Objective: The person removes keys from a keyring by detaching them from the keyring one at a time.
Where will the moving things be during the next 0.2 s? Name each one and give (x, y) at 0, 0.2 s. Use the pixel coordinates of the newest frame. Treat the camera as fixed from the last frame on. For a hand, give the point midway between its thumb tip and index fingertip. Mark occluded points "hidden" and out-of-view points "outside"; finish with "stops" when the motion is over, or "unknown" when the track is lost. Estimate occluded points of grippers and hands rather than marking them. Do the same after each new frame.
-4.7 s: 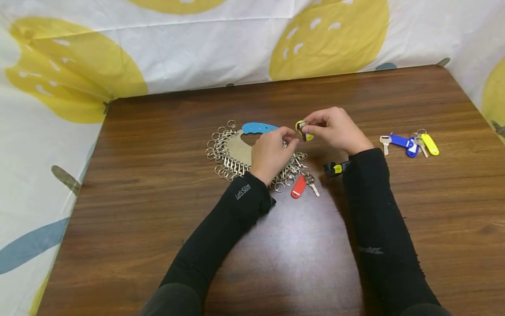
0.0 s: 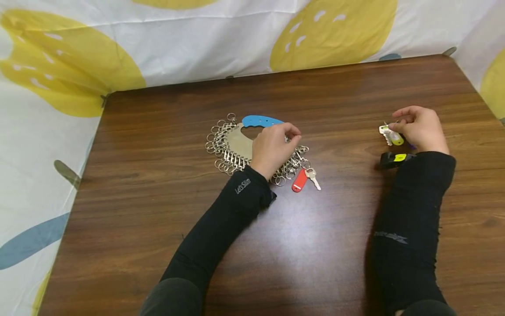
right hand: (376, 124) (365, 127)

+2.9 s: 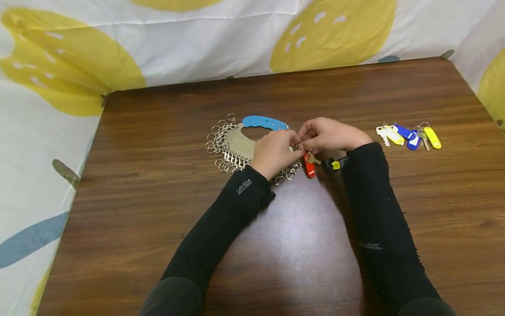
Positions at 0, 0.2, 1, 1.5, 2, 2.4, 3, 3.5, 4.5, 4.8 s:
key with red tag: (311, 163) (310, 163) (309, 146) (311, 147) stops
left hand: (294, 148) (294, 148) (293, 143) (293, 140) (290, 138) (294, 139) (292, 143) stops
right hand: (294, 146) (295, 150) (300, 137) (297, 139) stops

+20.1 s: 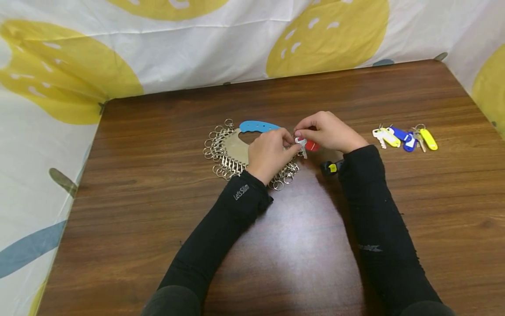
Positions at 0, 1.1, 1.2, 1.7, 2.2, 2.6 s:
key with red tag: (306, 146) (293, 137) (293, 137) (295, 139) (303, 138) (310, 136)
left hand: (290, 146) (285, 134) stops
right hand: (288, 137) (286, 135) (286, 136) (288, 137) (297, 136) (304, 134)

